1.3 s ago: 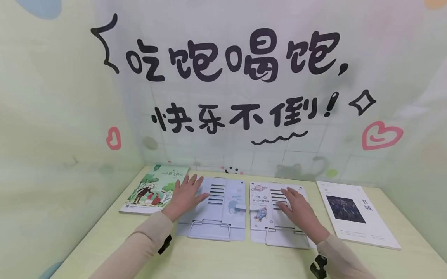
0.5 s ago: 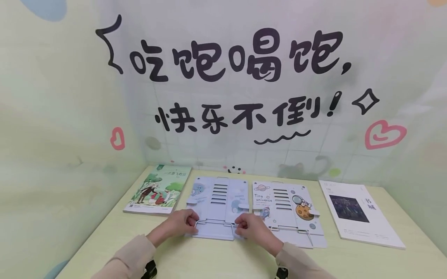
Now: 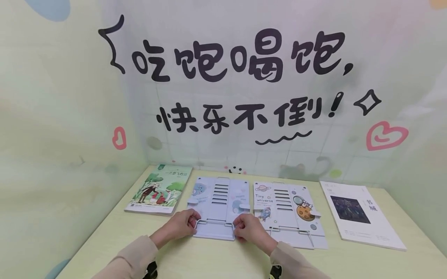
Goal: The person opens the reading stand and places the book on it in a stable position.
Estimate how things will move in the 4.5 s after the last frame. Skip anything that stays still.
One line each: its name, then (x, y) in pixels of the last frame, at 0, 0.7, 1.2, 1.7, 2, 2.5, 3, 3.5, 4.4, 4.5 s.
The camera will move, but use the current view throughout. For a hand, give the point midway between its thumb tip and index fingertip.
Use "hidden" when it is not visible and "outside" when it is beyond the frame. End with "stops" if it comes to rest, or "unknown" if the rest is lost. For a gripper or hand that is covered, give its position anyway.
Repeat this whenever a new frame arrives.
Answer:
left hand: (192, 227) (191, 225) (188, 227) (188, 227) (187, 228) (185, 212) (183, 191) stops
right hand: (228, 230) (228, 228) (228, 230) (227, 230) (227, 231) (241, 209) (246, 196) stops

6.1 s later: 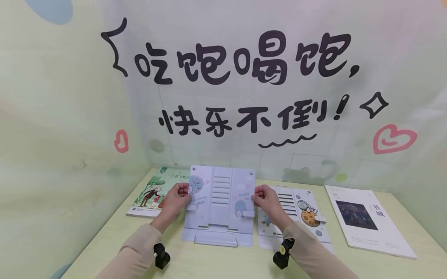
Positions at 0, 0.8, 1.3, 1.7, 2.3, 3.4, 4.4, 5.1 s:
light blue folding reading stand: (221, 202) (220, 205) (221, 206) (221, 206) (222, 207) (219, 213) (213, 221) (214, 223)
left hand: (184, 190) (199, 169) (226, 169) (229, 172) (231, 172) (224, 181) (216, 192) (216, 194)

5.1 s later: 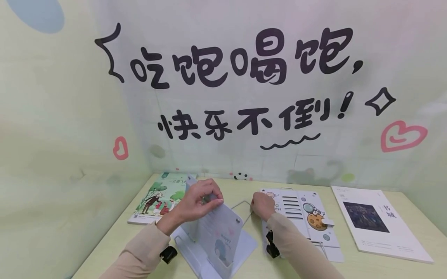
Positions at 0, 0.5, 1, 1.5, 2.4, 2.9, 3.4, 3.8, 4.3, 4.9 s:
light blue folding reading stand: (215, 229) (217, 229) (213, 219) (211, 215) (208, 215) (208, 214) (208, 213) stops
left hand: (216, 200) (219, 197) (216, 188) (213, 183) (207, 182) (210, 183) (214, 185) (214, 184) (218, 185) (221, 186)
right hand: (247, 205) (249, 201) (256, 202) (254, 206) (245, 219) (234, 230) (232, 235) stops

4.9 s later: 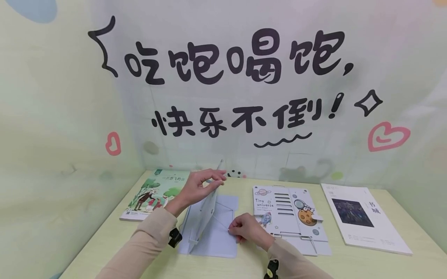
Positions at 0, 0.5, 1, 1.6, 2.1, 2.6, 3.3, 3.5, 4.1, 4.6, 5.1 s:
light blue folding reading stand: (206, 209) (208, 210) (209, 210) (210, 212) (211, 209) (212, 207) (214, 205) (216, 203) (216, 194) (214, 191) (214, 190)
left hand: (216, 183) (219, 185) (223, 186) (223, 185) (212, 171) (209, 176) (209, 174) (204, 173) (189, 176) (181, 180) (179, 183)
right hand: (223, 232) (224, 232) (224, 233) (221, 237) (202, 244) (198, 236) (203, 233) (213, 229) (235, 207) (239, 196) (239, 190)

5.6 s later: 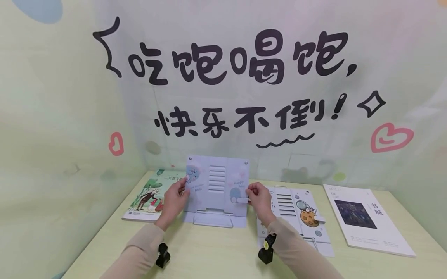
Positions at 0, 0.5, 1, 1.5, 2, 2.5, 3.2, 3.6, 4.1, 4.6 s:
green illustrated book: (158, 194) (158, 194) (158, 195) (158, 196) (159, 196) (155, 197) (150, 195) (146, 192) (162, 185) (199, 164)
left hand: (182, 183) (168, 188) (132, 196) (130, 198) (127, 199) (123, 200) (111, 204) (111, 203) (127, 191) (165, 170)
right hand: (241, 190) (229, 193) (179, 224) (172, 218) (166, 219) (167, 220) (164, 224) (158, 222) (178, 195) (217, 177)

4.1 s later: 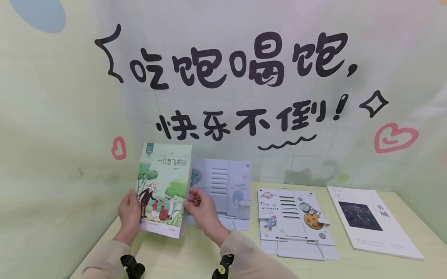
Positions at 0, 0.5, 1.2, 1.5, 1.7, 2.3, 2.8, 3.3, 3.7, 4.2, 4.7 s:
green illustrated book: (163, 188) (200, 167) (215, 163) (215, 166) (216, 167) (219, 176) (217, 184) stops
left hand: (129, 194) (167, 174) (185, 172) (185, 177) (186, 178) (189, 184) (188, 190) (187, 190) (187, 191) (195, 186) (236, 207)
right hand: (180, 198) (219, 179) (236, 172) (236, 175) (236, 176) (237, 183) (235, 189) (234, 189) (234, 188) (246, 187) (290, 204)

